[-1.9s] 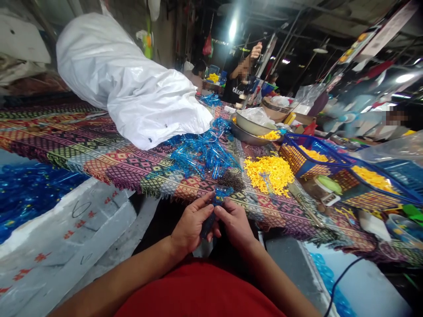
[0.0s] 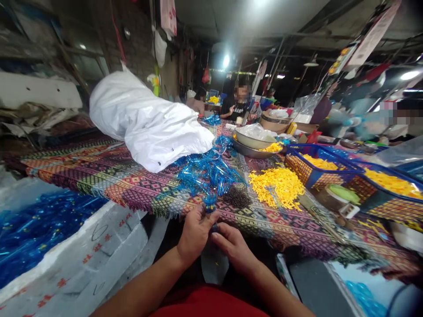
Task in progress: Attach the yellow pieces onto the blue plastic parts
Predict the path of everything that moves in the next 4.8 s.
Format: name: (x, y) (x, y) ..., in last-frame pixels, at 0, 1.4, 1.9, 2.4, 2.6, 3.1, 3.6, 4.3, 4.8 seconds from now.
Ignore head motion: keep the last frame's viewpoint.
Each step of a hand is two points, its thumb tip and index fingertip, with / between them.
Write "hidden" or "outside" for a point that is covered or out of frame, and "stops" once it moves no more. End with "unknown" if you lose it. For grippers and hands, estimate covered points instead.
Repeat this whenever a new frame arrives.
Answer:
blue plastic toy gun with yellow piece: (210, 210) (220, 228) (224, 228) (222, 231) (219, 234) (214, 250) (216, 253) (220, 242) (216, 241)
left hand: (220, 214)/(220, 209) (224, 237)/(226, 236) (226, 239)/(226, 239) (220, 240)/(220, 243) (221, 242)/(217, 248) (215, 242)/(224, 263) (219, 247)/(221, 266) (217, 249)/(210, 250) (212, 245)/(210, 244)
right hand: (213, 233)/(212, 238) (215, 226)/(216, 221) (222, 214)/(224, 218) (221, 215)/(223, 220) (222, 224)/(218, 213) (232, 246)/(224, 223) (231, 253)/(225, 237) (225, 236)/(221, 236) (221, 245)/(215, 239)

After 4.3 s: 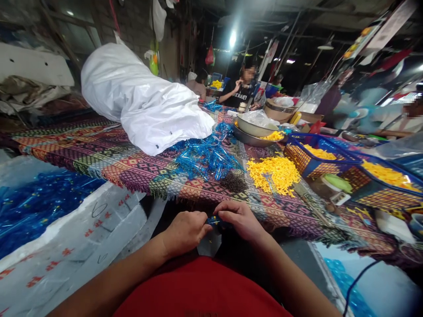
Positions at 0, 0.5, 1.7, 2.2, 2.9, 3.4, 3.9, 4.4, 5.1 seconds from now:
blue plastic toy gun with yellow piece: (214, 221) (210, 220) (222, 210) (218, 206) hidden hidden hidden hidden hidden
translucent blue plastic half shell: hidden hidden hidden hidden hidden hidden hidden (197, 204) (202, 216)
left hand: (210, 227)/(204, 228) (206, 223)/(204, 222) (220, 218)/(218, 217) (214, 218)/(210, 213) unknown
right hand: (219, 215)/(215, 215) (214, 223)/(209, 218) (222, 215)/(219, 208) (231, 202)/(230, 192) (232, 199)/(228, 196) (228, 202)/(225, 200) (265, 198)/(261, 197) (259, 186)/(258, 188) (260, 190)/(257, 194)

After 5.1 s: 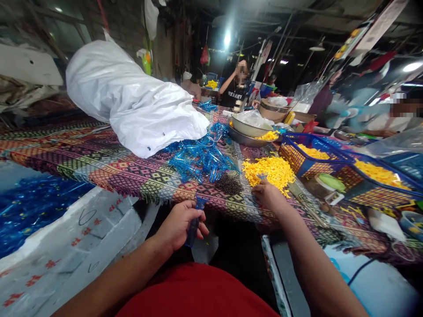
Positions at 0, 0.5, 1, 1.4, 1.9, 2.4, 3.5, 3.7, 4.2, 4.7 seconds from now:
translucent blue plastic half shell: (194, 222) (196, 226) (200, 223) (202, 228) (198, 221) (191, 222) (194, 204) (197, 205) (199, 209) (199, 212)
small yellow plastic piece: hidden hidden (235, 198) (203, 211) (200, 210) (196, 205) (197, 205) (199, 208) (200, 212) (201, 216)
left hand: (203, 212)/(201, 211) (205, 217)/(203, 217) (208, 216)/(207, 213) (211, 222)/(211, 215) (201, 209)/(201, 218) (199, 205)/(199, 212) (198, 206)/(197, 215) (199, 209)/(198, 217) (200, 212)/(199, 221) (201, 215)/(199, 226)
right hand: (255, 192)/(252, 195) (257, 191)/(253, 190) (238, 198)/(236, 197) (209, 209)/(205, 214) (214, 208)/(205, 205) (234, 195)/(231, 197) (207, 205)/(205, 204) (207, 209)/(204, 208) (207, 209)/(204, 213) (206, 211)/(203, 212)

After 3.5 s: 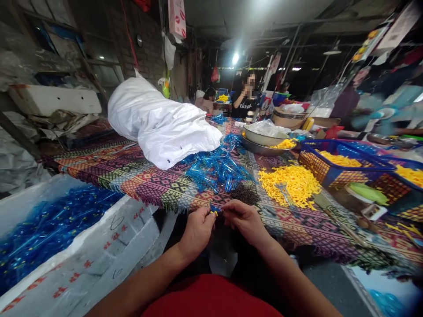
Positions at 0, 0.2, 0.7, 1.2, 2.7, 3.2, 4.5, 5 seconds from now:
translucent blue plastic half shell: (212, 211) (215, 213) (217, 217) (217, 219) (215, 223) (212, 217) (213, 239) (205, 233)
translucent blue plastic cover shell: (284, 192) (284, 192) (284, 192) (284, 192) (284, 192) (284, 192) (283, 187) (228, 206)
small yellow plastic piece: (215, 213) (216, 216) (218, 220) (219, 223) (216, 217) hidden (218, 220) (207, 215)
left hand: (215, 214)/(215, 222) (216, 216)/(216, 225) (218, 220)/(217, 229) (219, 222)/(218, 233) (218, 216)/(224, 217) (217, 221)/(220, 222) (217, 220)/(221, 228) (207, 219)/(211, 222)
right hand: (224, 213)/(222, 211) (225, 216)/(222, 216) (224, 216)/(222, 220) (223, 219)/(220, 220) (223, 221)/(217, 218) (216, 222)/(213, 223) (290, 196)/(285, 189) (229, 202)/(224, 202)

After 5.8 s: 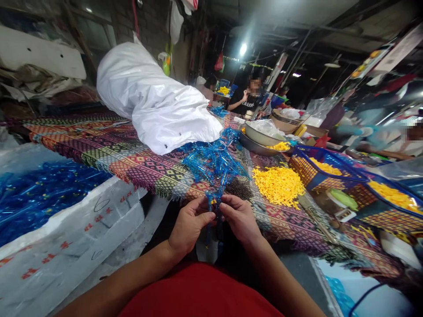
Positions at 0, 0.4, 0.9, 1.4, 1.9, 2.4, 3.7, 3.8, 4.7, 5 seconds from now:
translucent blue plastic half shell: (211, 218) (214, 216) (215, 211) (211, 216) (219, 211) (217, 207) (212, 208) (222, 215) (203, 237) (212, 217)
translucent blue plastic cover shell: (219, 207) (217, 206) (217, 204) (214, 209) (221, 206) (220, 203) (221, 208) (233, 215) (209, 236) (216, 217)
small yellow plastic piece: (213, 203) (216, 203) (216, 206) (216, 202) hidden hidden hidden hidden (213, 227) (212, 224)
left hand: (216, 214)/(216, 197) (220, 215)/(221, 199) (219, 215)/(225, 204) (214, 208)/(219, 200) (213, 215)/(214, 221) (218, 220)/(216, 230) (218, 222)/(219, 214) (223, 228)/(224, 219) (208, 233)/(215, 241) (210, 230)/(214, 221)
right hand: (220, 205)/(217, 200) (219, 208)/(217, 201) (219, 209)/(219, 205) (214, 207)/(218, 210) (221, 200)/(221, 203) (213, 206)/(213, 210) (213, 236)/(211, 209) (220, 240)/(223, 192) (223, 228)/(213, 211) (218, 221)/(212, 207)

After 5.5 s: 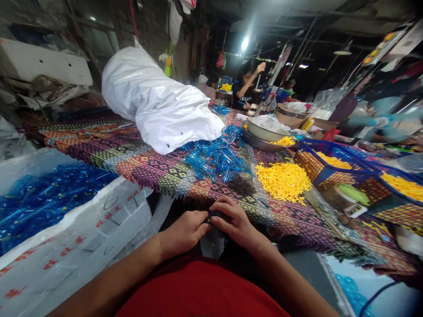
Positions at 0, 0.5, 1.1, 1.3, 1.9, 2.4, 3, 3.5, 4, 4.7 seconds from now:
translucent blue plastic half shell: (213, 216) (216, 212) (211, 215) (210, 215) (198, 204) (214, 209) (217, 214) (213, 206) (206, 198) (203, 204)
translucent blue plastic cover shell: (214, 214) (218, 211) (212, 214) (211, 213) (200, 203) (216, 207) (219, 213) (215, 203) (208, 196) (206, 202)
left hand: (211, 226)/(215, 227) (212, 219)/(214, 218) (210, 221)/(206, 221) (204, 217)/(203, 224) (201, 200)/(201, 197) (215, 217)/(218, 211) (216, 223)/(220, 218) (201, 213)/(199, 211) (200, 208)/(199, 188) (214, 211)/(216, 207)
right hand: (214, 218)/(210, 211) (224, 211)/(216, 197) (214, 218)/(208, 211) (218, 218)/(212, 208) (212, 223)/(210, 208) (217, 208)/(217, 202) (217, 218)/(215, 211) (226, 204)/(223, 194) (218, 206)/(214, 198) (213, 217)/(213, 199)

